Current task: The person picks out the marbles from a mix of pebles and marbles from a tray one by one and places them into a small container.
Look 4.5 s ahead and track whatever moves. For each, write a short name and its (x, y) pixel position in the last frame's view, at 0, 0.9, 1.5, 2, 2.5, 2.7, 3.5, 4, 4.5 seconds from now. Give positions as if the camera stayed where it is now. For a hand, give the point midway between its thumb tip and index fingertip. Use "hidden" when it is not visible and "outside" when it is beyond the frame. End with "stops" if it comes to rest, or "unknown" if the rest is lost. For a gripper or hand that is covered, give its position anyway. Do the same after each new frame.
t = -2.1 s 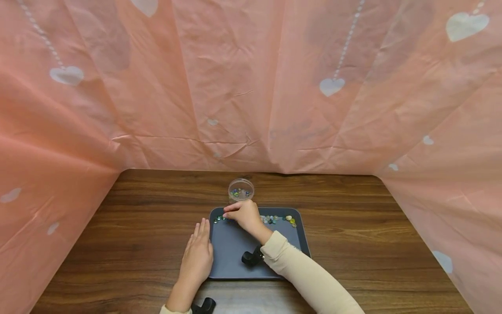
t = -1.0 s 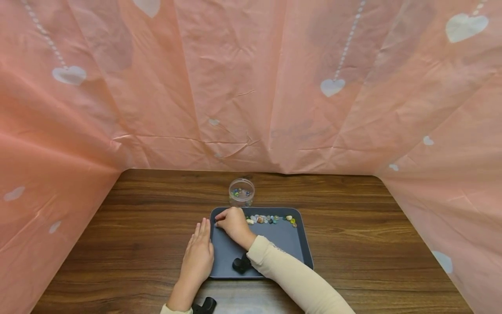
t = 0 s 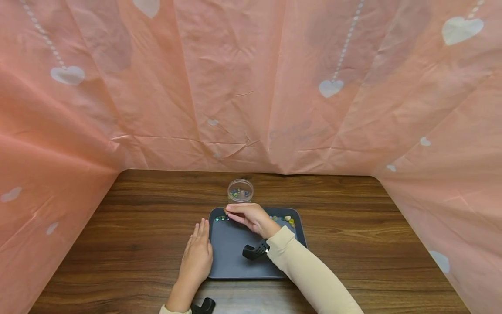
pale green glass marble: (226, 210) (240, 189) hidden hidden hidden hidden hidden hidden hidden
dark blue marble: hidden (232, 218) (232, 218) (232, 218) (232, 218) (231, 217) (230, 218) (236, 200) (243, 187)
right hand: (233, 207) (244, 189) (245, 189) (243, 206) (235, 215) (234, 217) (234, 218) (244, 199) (246, 186)

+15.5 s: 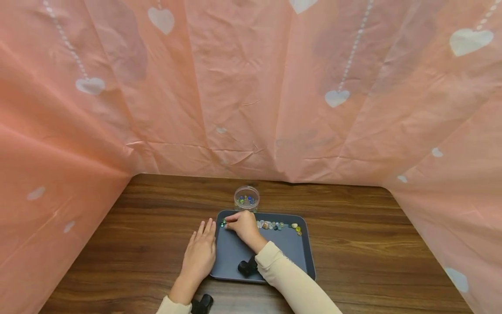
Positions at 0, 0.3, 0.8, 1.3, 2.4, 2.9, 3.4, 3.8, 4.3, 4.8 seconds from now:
dark green glass marble: (223, 225) (223, 225) (221, 226) (235, 212) (247, 194) hidden hidden hidden hidden hidden
right hand: (229, 223) (226, 224) (224, 226) (242, 208) (251, 194) (250, 191) (241, 207) (236, 216) (228, 220) (227, 220)

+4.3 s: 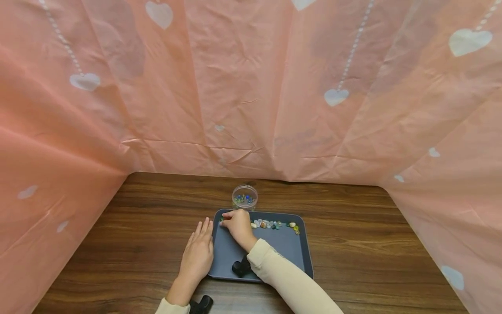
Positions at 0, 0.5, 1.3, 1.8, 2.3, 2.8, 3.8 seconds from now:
green glass marble: (222, 220) (221, 220) (240, 207) (249, 199) (245, 197) hidden hidden
right hand: (225, 219) (224, 219) (247, 205) (253, 196) (249, 197) (253, 195) unknown

